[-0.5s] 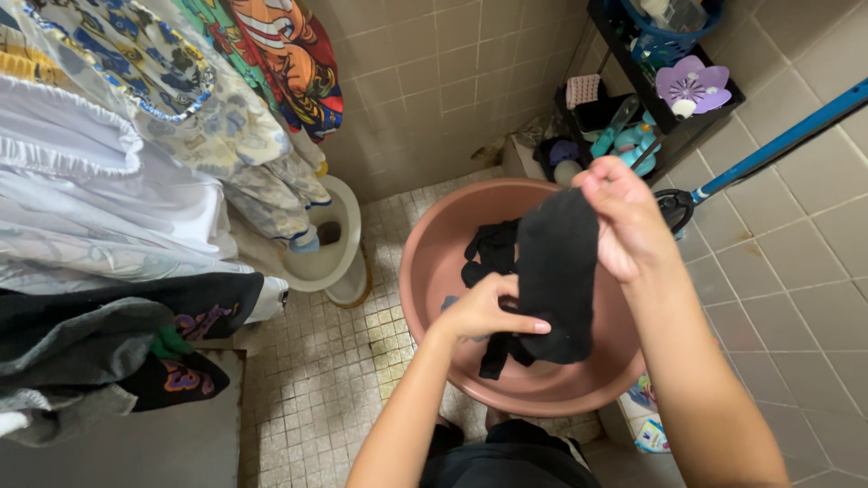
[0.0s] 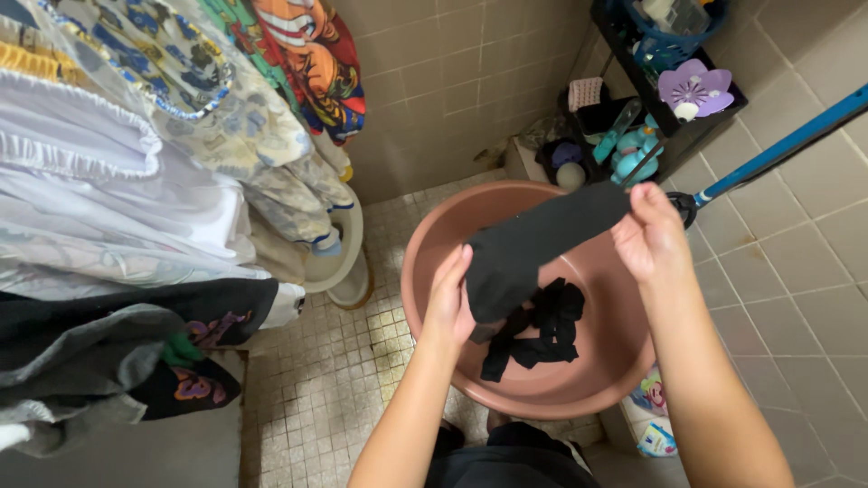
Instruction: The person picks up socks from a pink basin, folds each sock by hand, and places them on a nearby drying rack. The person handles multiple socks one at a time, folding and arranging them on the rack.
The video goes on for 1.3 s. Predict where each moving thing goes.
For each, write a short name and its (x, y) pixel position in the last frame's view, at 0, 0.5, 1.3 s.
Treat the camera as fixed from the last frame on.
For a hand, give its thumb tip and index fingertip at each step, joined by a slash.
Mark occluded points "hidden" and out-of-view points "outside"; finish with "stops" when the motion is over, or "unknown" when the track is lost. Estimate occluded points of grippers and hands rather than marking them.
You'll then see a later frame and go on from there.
black sock: (536, 244) (490, 267) (512, 265)
left hand: (466, 249)/(487, 237) (458, 240)/(470, 230) (481, 256)/(461, 231)
right hand: (641, 184)/(633, 185) (535, 284)/(527, 260) (539, 259)/(537, 247)

